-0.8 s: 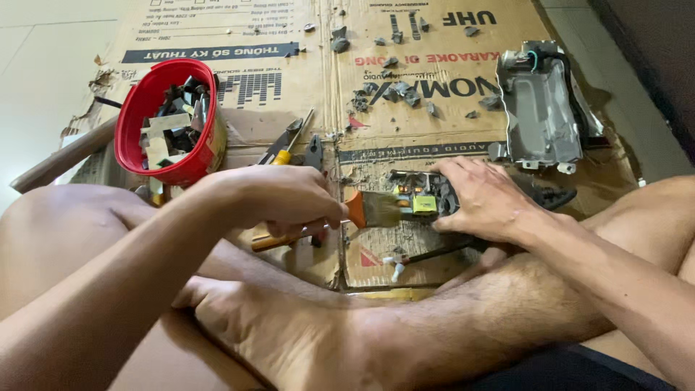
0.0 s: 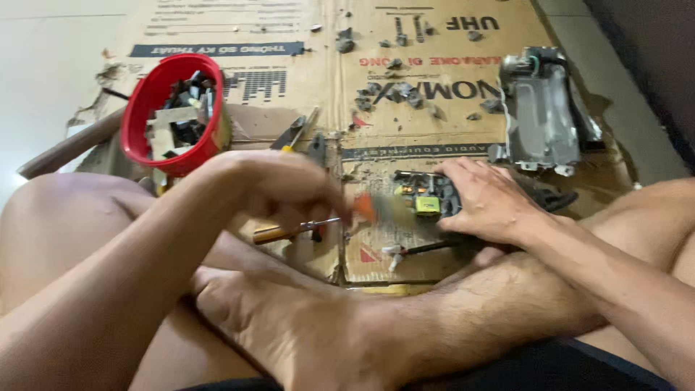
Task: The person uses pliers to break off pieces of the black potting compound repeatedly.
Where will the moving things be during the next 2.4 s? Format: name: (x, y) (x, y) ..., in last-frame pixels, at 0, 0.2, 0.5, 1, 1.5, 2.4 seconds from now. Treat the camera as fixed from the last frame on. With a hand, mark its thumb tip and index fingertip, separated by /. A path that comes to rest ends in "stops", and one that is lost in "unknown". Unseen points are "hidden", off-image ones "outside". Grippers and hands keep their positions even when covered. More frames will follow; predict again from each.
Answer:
orange-handled paintbrush: (365, 207) (354, 189) (368, 189) (299, 111) stops
amber-handled screwdriver: (294, 229) (294, 229) (294, 229) (313, 227) (334, 216) (372, 196)
left hand: (353, 219)/(334, 215) (343, 198)/(340, 213) (357, 199)/(349, 213) (312, 244)/(300, 229) (354, 205)/(355, 212) (357, 227)/(362, 204)
right hand: (439, 225)/(434, 173) (440, 225)/(436, 167) (437, 228)/(435, 170) (402, 212)/(419, 154) (390, 208)/(409, 167) (404, 214)/(410, 165)

